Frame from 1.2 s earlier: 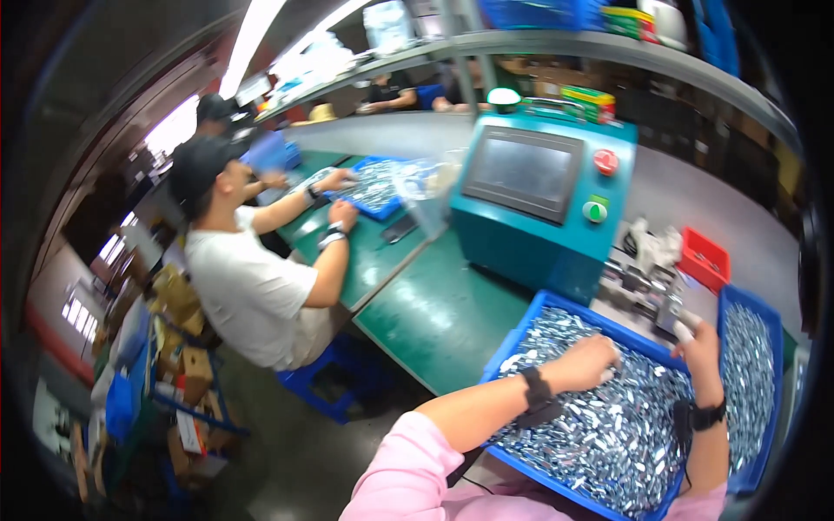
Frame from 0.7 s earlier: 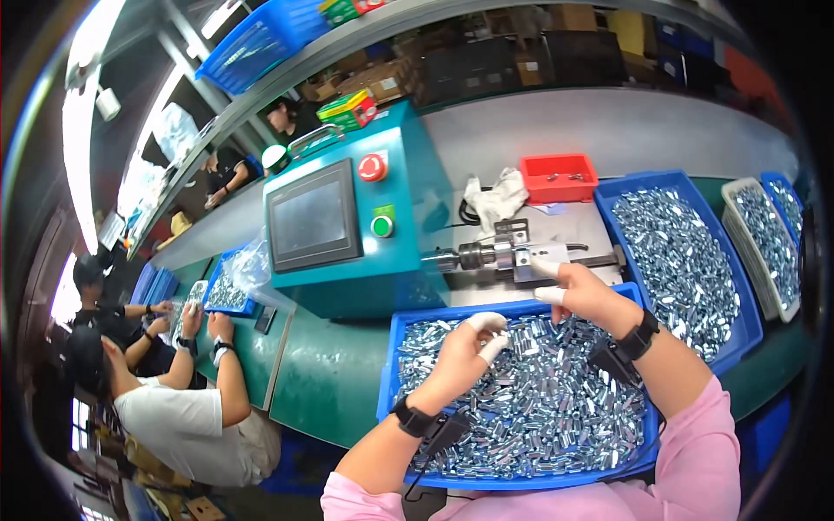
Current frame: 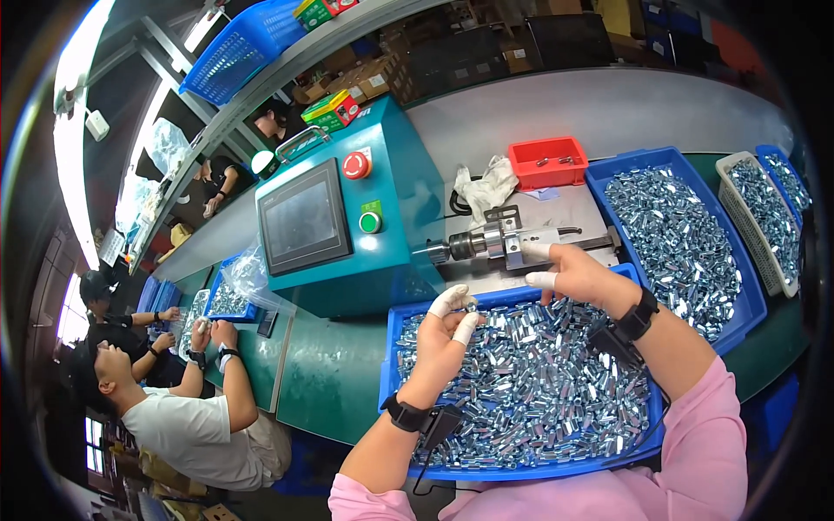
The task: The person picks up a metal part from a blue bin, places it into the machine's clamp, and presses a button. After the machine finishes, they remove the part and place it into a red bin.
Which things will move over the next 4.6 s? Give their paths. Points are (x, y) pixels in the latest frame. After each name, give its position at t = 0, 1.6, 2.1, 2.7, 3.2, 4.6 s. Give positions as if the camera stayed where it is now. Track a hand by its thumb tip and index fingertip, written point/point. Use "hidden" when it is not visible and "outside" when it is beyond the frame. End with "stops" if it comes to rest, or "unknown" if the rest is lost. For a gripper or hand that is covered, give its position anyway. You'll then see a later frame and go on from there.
sliding metal clamp block: (529, 247) (529, 247) (529, 247) (550, 244) (538, 243) (526, 244)
small silver metal part: (470, 307) (487, 275) (485, 302) (529, 226) (523, 225) hidden
left hand: (473, 316)/(464, 289) (494, 289)/(490, 276) (491, 308)/(487, 298) (519, 234)/(519, 223) (509, 235)/(508, 228) (501, 329)/(494, 324)
right hand: (529, 279)/(521, 250) (581, 180)/(592, 188) (567, 219)/(567, 231) (541, 234)/(531, 241) (536, 236)/(530, 247) (525, 272)/(515, 258)

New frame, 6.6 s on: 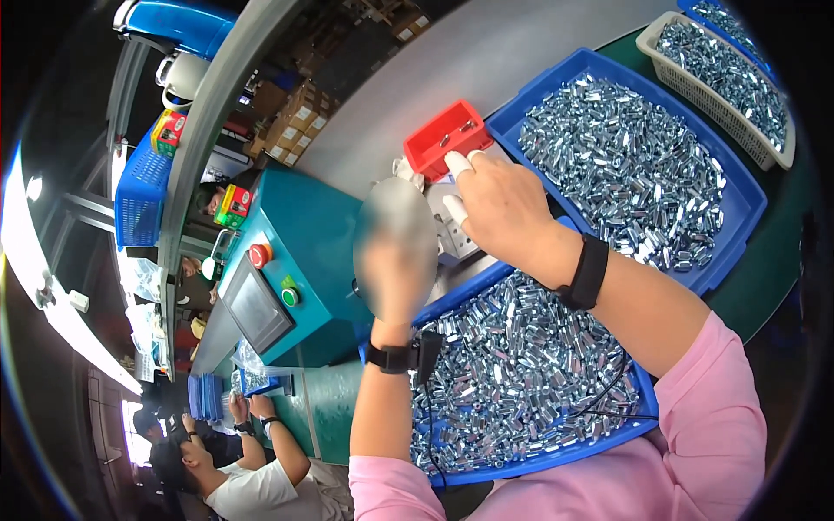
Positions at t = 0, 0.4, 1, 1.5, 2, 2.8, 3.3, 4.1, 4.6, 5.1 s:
small silver metal part: hidden hidden (446, 333) (436, 321) (436, 314) (440, 309) hidden hidden hidden hidden
small silver metal part: hidden hidden hidden hidden hidden hidden hidden hidden (471, 324) (456, 311)
left hand: (427, 244)/(421, 236) (438, 266)/(433, 253) (453, 342)/(448, 328) (444, 329)/(426, 307) (444, 322)/(420, 300) (448, 316)/(435, 304) (433, 242)/(426, 235) (480, 341)/(476, 330) (474, 335)/(470, 318) (463, 320)/(449, 298)
right hand: (459, 197)/(467, 179) (466, 215)/(477, 208) (460, 291)/(451, 261) (467, 295)/(447, 258) (456, 246)/(455, 229) (533, 143)/(558, 134) (471, 190)/(479, 172) (452, 280)/(461, 274) (454, 265)/(450, 262) (464, 262)/(451, 252)

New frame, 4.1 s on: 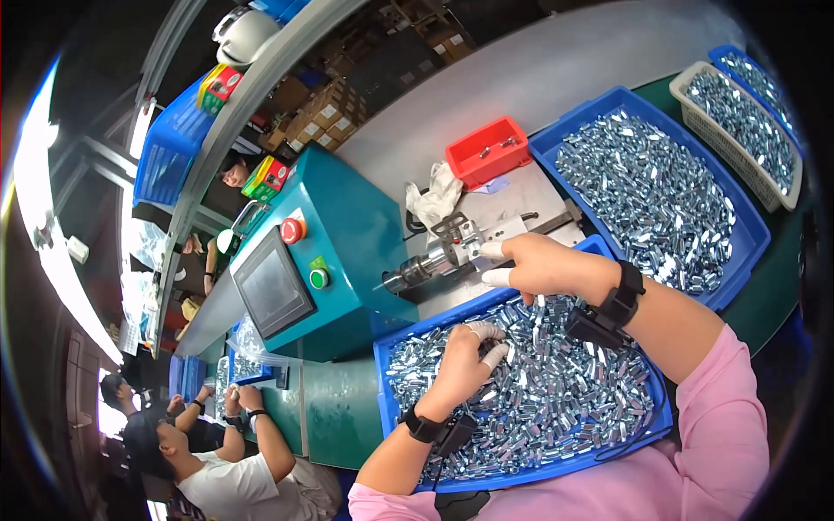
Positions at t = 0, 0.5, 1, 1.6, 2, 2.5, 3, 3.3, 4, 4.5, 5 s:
small silver metal part: hidden (495, 328) (481, 315) (482, 299) (482, 292) (474, 299) (467, 243) (470, 237) hidden hidden hidden
small silver metal part: hidden hidden hidden hidden hidden hidden hidden hidden hidden (499, 329) (481, 318)
left hand: (499, 348)/(496, 337) (498, 340)/(495, 322) (487, 324)/(475, 302) (486, 308)/(481, 291) (486, 300)/(482, 286) (476, 307)/(471, 293) (471, 254)/(468, 240) (469, 246)/(466, 236) (504, 346)/(498, 332) (499, 342)/(493, 323) (484, 330)/(472, 312)
right hand: (488, 280)/(493, 277) (490, 267)/(483, 265) (499, 265)/(484, 256) (478, 226)/(505, 218) (561, 154)/(576, 142) (511, 200)/(540, 198) (511, 210)/(528, 208) (506, 222)/(519, 218) (490, 282)/(483, 268) (495, 285)/(481, 265) (496, 258)/(494, 246)

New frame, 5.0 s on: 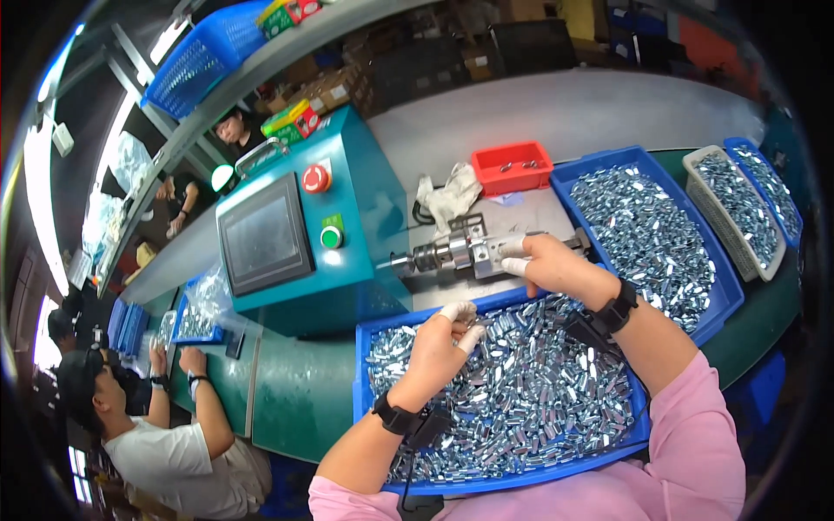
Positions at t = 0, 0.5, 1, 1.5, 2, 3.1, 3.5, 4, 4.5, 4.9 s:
sliding metal clamp block: (499, 255) (508, 250) (508, 250) (508, 250) (499, 253) (499, 255) (499, 255) (508, 248) (516, 252) (516, 252)
small silver metal part: (477, 320) (469, 314) (459, 309) (475, 276) (491, 241) hidden hidden hidden hidden hidden
small silver metal part: hidden hidden hidden hidden hidden (489, 327) (489, 329) (479, 316) (476, 318) (487, 239)
left hand: (478, 332)/(469, 312) (472, 324)/(467, 307) (459, 318)/(459, 305) (475, 249)/(474, 235) (486, 255)/(479, 242) (489, 339)/(488, 314) (484, 337)/(488, 317) (475, 324)/(479, 308) (474, 325)/(477, 307) (480, 247)/(481, 231)
right hand: (505, 264)/(501, 254) (503, 220)/(514, 216) (516, 214)/(530, 222) (516, 227)/(521, 223) (511, 244)/(513, 238) (508, 303)/(490, 264) (507, 297)/(490, 264) (495, 250)/(513, 251) (588, 212)/(603, 214) (514, 234)/(529, 245)

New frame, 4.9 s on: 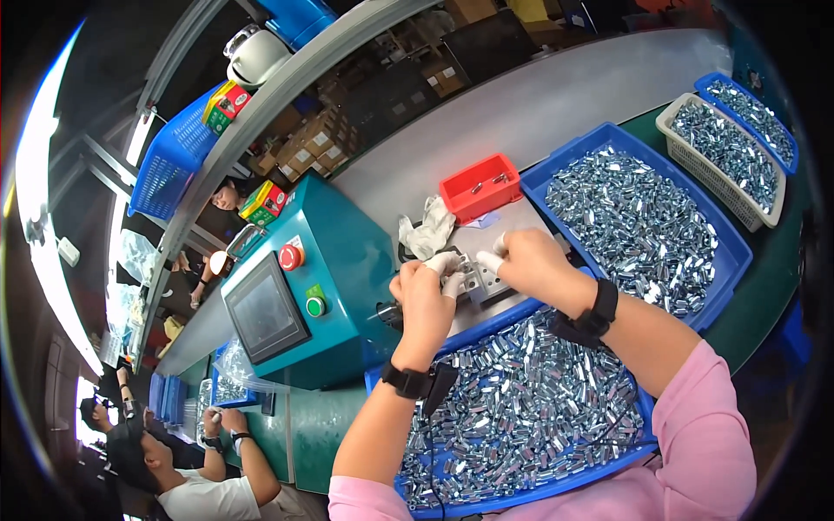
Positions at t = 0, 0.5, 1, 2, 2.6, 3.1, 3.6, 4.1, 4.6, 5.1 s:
small silver metal part: hidden hidden hidden (475, 343) (476, 343) (471, 336) (460, 267) hidden hidden hidden
left hand: (458, 277)/(455, 261) (456, 282)/(456, 269) (508, 376)/(506, 367) (475, 352)/(467, 345) (476, 351)/(472, 335) (471, 344)/(472, 328) (451, 278)/(453, 267) (462, 283)/(466, 270) (498, 378)/(499, 363) (498, 380)/(500, 366)
right hand: (486, 258)/(507, 262) (493, 276)/(502, 271) (484, 326)/(468, 292) (489, 311)/(477, 286) (479, 258)/(494, 250) (488, 244)/(505, 240) (494, 246)/(497, 236) (492, 260)/(493, 251) (483, 301)/(479, 293) (486, 321)/(467, 294)

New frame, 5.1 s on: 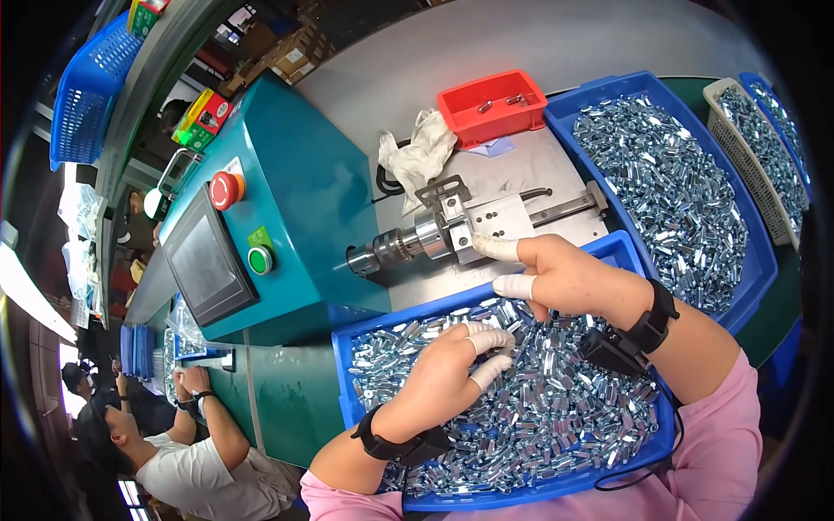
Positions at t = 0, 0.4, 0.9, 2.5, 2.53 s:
sliding metal clamp block: (491, 225) (491, 225) (500, 223) (509, 217) (509, 217)
small silver metal part: hidden (517, 345) (291, 273) (300, 273) (301, 271)
left hand: (505, 363)/(508, 344) (508, 357)/(510, 340) (293, 280)/(277, 264) (303, 280)/(291, 262) (303, 280)/(291, 262)
right hand: (498, 287)/(473, 245) (492, 285)/(472, 246) (510, 258)/(494, 235) (465, 220)/(507, 212) (466, 218)/(508, 211)

